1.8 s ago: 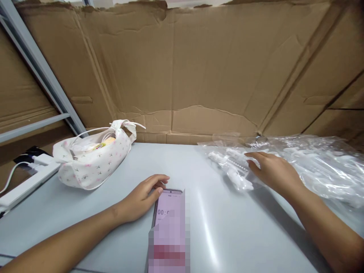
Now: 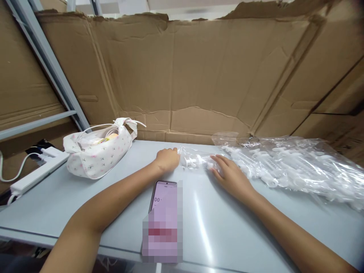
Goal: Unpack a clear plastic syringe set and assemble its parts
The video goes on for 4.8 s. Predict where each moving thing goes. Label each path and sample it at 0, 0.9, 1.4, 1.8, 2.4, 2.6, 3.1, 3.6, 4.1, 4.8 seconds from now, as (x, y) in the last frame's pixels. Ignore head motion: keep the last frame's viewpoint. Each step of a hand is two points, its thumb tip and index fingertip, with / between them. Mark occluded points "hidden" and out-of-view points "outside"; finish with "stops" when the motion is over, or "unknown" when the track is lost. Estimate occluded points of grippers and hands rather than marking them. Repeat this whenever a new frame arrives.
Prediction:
clear plastic bag: (196, 160) (201, 159) (204, 154) (207, 152) (212, 151) (219, 147) (229, 137) (230, 133) (232, 134) (246, 130)
clear syringe with white plunger: (197, 160) (200, 156) (201, 154) (200, 152) (177, 149) (172, 147) (172, 145) (167, 146) stops
bunch of small white plastic parts: hidden (210, 164) (210, 160) (208, 158) (192, 156) (187, 152) stops
left hand: (181, 158)/(179, 157) (174, 150)/(175, 148) (177, 144)/(176, 148) (186, 158)/(185, 147) (161, 150)/(161, 150) (158, 149)/(156, 146) (163, 151)/(164, 145) (179, 160)/(184, 153) stops
right hand: (213, 168)/(210, 158) (226, 160)/(223, 158) (224, 158)/(223, 150) (229, 154)/(226, 149) (241, 150)/(238, 146) (247, 148)/(244, 143) (254, 143)/(256, 138) (255, 143)/(255, 137) (261, 144)/(255, 135) (284, 141)/(279, 135)

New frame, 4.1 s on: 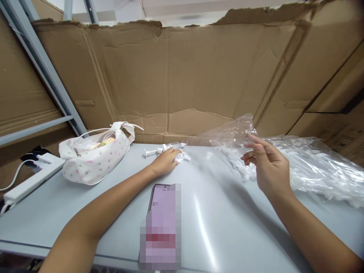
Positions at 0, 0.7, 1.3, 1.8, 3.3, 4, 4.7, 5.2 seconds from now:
clear plastic bag: (227, 136) (241, 132) (207, 146) (198, 156) (185, 170) (157, 149) (138, 144) (138, 143)
left hand: (178, 162)/(183, 154) (179, 163)/(183, 154) (177, 136)/(183, 137) (158, 149)/(169, 155) (173, 164)/(179, 149) (160, 169)/(159, 152) (135, 158)/(139, 143) (132, 159)/(133, 141)
right hand: (256, 145)/(250, 136) (278, 142)/(273, 135) (246, 145)/(239, 143) (236, 151)/(234, 148) (205, 183)/(194, 167) (186, 195)/(175, 183) (174, 209)/(158, 200) (169, 212)/(154, 210)

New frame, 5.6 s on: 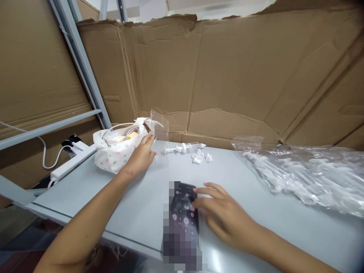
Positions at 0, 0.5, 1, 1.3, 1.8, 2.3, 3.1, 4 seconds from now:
clear plastic bag: (159, 137) (160, 132) (164, 126) (175, 134) (184, 154) (181, 152) stops
clear syringe with white plunger: (184, 148) (184, 148) (187, 142) (208, 121) (236, 141) (229, 160) (243, 174) (241, 161)
white syringe tip cap: (203, 146) (203, 146) (207, 141) (206, 144) (203, 150) (199, 159) (203, 163) (207, 153)
left hand: (155, 152)/(157, 135) (156, 146)/(154, 129) (151, 137)/(152, 134) (159, 148)/(161, 146) (172, 160)/(174, 158) (211, 164)/(203, 162) (207, 151)/(200, 167) (214, 156)/(211, 154)
right hand: (208, 211)/(193, 208) (199, 163)/(192, 155) (184, 144)/(183, 139) (208, 127)/(209, 119) (232, 142)/(231, 132) (250, 153)/(242, 158) (256, 179)/(252, 177) (256, 159)/(248, 157)

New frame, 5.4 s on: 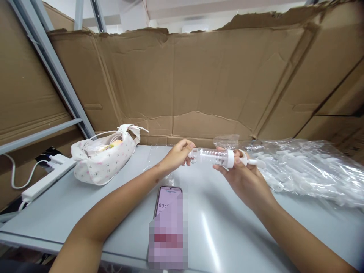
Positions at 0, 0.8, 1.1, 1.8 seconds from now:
left hand: (193, 143)/(194, 150) (200, 150)/(198, 149) (194, 140)/(191, 157) (184, 164)/(184, 154)

